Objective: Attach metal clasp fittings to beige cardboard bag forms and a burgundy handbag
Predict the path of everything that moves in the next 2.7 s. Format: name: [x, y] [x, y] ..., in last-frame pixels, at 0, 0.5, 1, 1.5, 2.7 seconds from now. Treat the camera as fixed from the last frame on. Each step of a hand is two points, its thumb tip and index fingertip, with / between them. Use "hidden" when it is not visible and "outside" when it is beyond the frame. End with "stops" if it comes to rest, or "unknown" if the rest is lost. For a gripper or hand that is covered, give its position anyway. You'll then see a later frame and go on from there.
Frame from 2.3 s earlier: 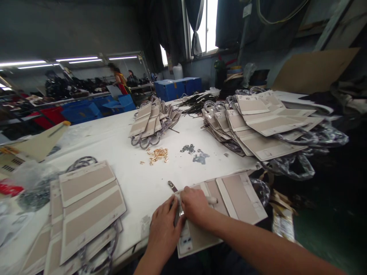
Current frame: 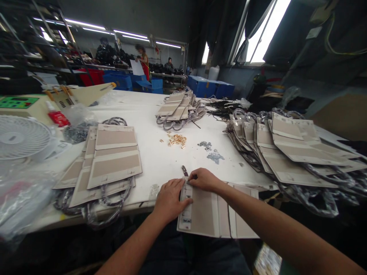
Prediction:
metal hand tool with pale grip: hidden [192, 177] [195, 177] [206, 173] [194, 169]
small silver backing plate: [187, 181] [187, 182] [191, 180] [195, 177] [189, 175]
left hand: [189, 199]/[186, 180] [185, 186]/[181, 174] [190, 179]/[186, 183] stops
right hand: [192, 182]/[189, 183] [191, 182]/[190, 181] [192, 181]/[191, 180] [208, 157]/[208, 169] [189, 154]/[195, 166]

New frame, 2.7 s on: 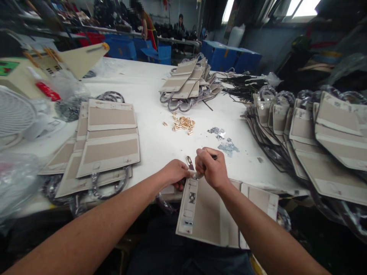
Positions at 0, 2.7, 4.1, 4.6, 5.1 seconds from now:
beige bag panel with handles: [227, 212] [363, 134] [355, 133] stops
burgundy bag panel with beige backing: [111, 134] [111, 134] [96, 136] outside outside
metal hand tool with pale grip: [202, 170] hidden [230, 181] hidden hidden
right hand: [197, 149]/[203, 166] outside [197, 173]/[200, 177] unknown

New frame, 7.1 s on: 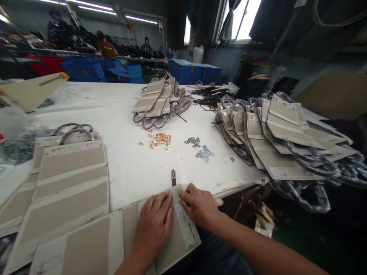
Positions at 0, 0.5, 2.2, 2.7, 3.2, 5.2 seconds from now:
burgundy bag panel with beige backing: [120, 241] [120, 233] [131, 248] [132, 251] [136, 253] [123, 259]
left hand: [169, 209]/[173, 195] [169, 208]/[172, 195] [175, 219]/[176, 208] [175, 218]/[174, 208] [176, 209]/[175, 207] [171, 195]/[165, 197]

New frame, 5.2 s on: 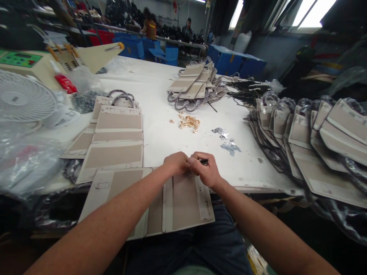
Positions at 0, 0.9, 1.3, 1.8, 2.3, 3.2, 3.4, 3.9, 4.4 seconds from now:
burgundy bag panel with beige backing: [152, 200] [155, 205] [151, 201] [152, 190] [153, 187] [151, 193] [151, 194] [153, 196] [154, 197]
metal hand tool with pale grip: [202, 162] [208, 160] [202, 166] [208, 150] [216, 127] [247, 155] [254, 170] [211, 178] [210, 182]
small silver backing plate: hidden hidden hidden hidden hidden [237, 139] [238, 148] [200, 184] [200, 189]
left hand: [193, 169]/[187, 169] [195, 167]/[187, 171] [192, 169]/[189, 163] [177, 200]/[196, 189] [179, 198]/[195, 189] [191, 220]/[200, 189] [190, 219]/[199, 189] [192, 220]/[200, 190] [192, 223]/[203, 196]
right hand: [188, 159]/[195, 171] [197, 154]/[203, 165] [196, 172]/[200, 168] [202, 155]/[205, 154] [214, 131]/[212, 129] [238, 139]/[238, 139] [239, 150]/[240, 148] [203, 188]/[201, 183] [204, 189]/[201, 186]

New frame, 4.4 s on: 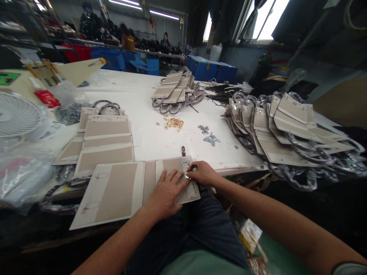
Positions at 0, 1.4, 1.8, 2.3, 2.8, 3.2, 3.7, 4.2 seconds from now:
metal hand tool with pale grip: [194, 168] [196, 167] [199, 164] [195, 163] [186, 162] [182, 166] [189, 165] [224, 211]
left hand: [182, 203]/[189, 180] [181, 201]/[190, 179] [182, 201]/[190, 179] [185, 202]/[190, 179] [183, 202]/[189, 180] [182, 203]/[189, 180] [184, 202]/[189, 181] [177, 185]/[185, 172]
right hand: [189, 175]/[188, 173] [192, 172]/[190, 171] [203, 143]/[206, 154] [206, 145]/[207, 156] [178, 149]/[186, 163] [172, 159]/[182, 169] [185, 154]/[191, 167] [219, 184]/[221, 199]

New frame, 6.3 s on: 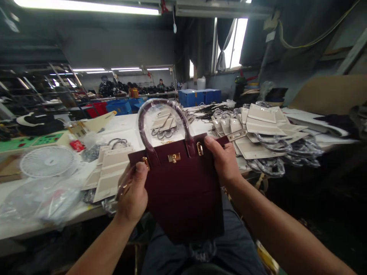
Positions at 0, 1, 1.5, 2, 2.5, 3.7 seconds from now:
metal hand tool with pale grip: hidden [208, 177] [207, 174] [178, 154] [174, 163] [174, 165]
right hand: [204, 140]/[202, 151] [190, 161]/[193, 167] [190, 160]/[192, 163] [173, 138]/[176, 144] [166, 152]/[168, 154] [165, 153]/[168, 156]

